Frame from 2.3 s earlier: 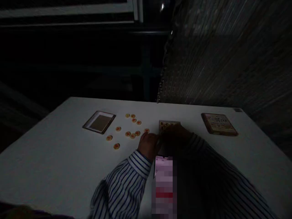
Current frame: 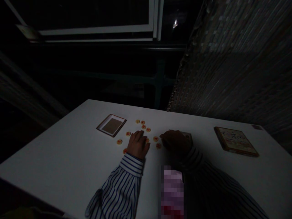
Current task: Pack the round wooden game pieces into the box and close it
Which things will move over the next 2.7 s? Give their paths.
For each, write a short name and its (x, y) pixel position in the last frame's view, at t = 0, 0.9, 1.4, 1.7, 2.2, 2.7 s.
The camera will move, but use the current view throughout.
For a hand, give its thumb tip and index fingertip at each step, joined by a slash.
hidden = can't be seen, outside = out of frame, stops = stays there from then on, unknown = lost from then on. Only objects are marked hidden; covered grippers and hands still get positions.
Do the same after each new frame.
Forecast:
round wooden game piece with red character: (147, 141) (147, 141) (148, 139) (149, 140) (154, 142) (164, 143)
left hand: (148, 143)/(146, 137) (147, 142)/(147, 139) (149, 142)/(147, 136) (152, 142)/(150, 136) (156, 144)/(155, 139) (165, 146)/(165, 142)
right hand: (163, 139)/(161, 138) (163, 141)/(160, 139) (164, 140)/(161, 138) (165, 139)/(162, 136) (170, 139)/(166, 136) (176, 136)/(173, 133)

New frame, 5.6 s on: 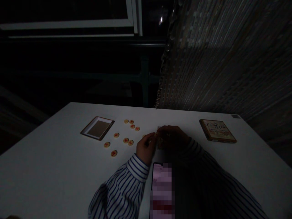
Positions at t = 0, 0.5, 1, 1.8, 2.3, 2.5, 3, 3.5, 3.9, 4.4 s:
left hand: (156, 138)/(156, 134) (155, 137)/(155, 134) (154, 137)/(154, 134) (161, 147)/(160, 137) stops

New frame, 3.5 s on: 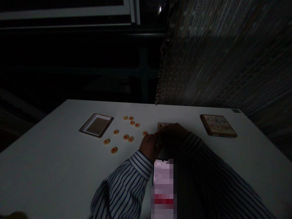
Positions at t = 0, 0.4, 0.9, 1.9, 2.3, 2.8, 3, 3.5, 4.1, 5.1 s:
left hand: (162, 142)/(161, 133) (161, 142)/(161, 134) (161, 142)/(161, 133) (140, 130)/(140, 127) (139, 136)/(140, 134) (128, 137)/(126, 133) (130, 139)/(128, 135) (133, 142)/(131, 135) (134, 141)/(132, 135) (133, 138)/(132, 133)
right hand: (162, 138)/(164, 136) (162, 138)/(164, 137) (162, 139)/(164, 137) (165, 128)/(164, 126) (163, 125)/(161, 123) (150, 127)/(148, 124) (144, 129)/(142, 127) (140, 137)/(138, 136) stops

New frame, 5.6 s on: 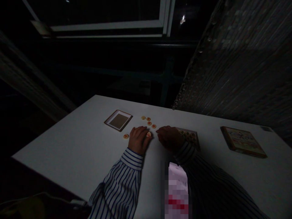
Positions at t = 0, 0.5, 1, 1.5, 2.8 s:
round wooden game piece with red character: (149, 134) (154, 135) (162, 135) (168, 133) hidden
left hand: (150, 138)/(149, 131) (156, 138)/(155, 131) (163, 138)/(163, 131) (169, 136)/(169, 131) (172, 142)/(170, 137)
right hand: (159, 135)/(156, 133) (172, 129)/(168, 126) (180, 129)/(175, 127) (181, 130)/(178, 128) unknown

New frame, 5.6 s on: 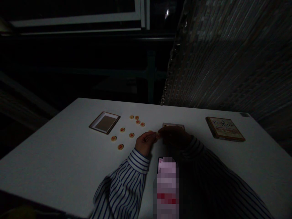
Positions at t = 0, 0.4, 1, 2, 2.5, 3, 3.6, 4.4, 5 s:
left hand: (157, 135)/(155, 133) (157, 136)/(155, 134) (156, 135)/(154, 133) (156, 135)/(154, 133) (157, 135)/(156, 134) (158, 136)/(156, 134) (156, 135)/(155, 133) (156, 134)/(155, 132) (163, 143)/(164, 137)

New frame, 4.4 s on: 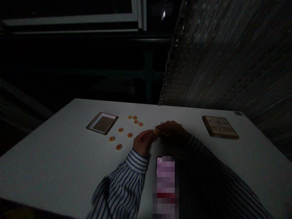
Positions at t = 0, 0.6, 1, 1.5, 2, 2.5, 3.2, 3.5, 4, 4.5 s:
left hand: (154, 133)/(153, 131) (161, 143)/(162, 136) (161, 143)/(162, 138) stops
right hand: (157, 134)/(156, 132) (169, 132)/(166, 125) (172, 132)/(168, 126) (169, 136)/(171, 132) (169, 138)/(171, 136) stops

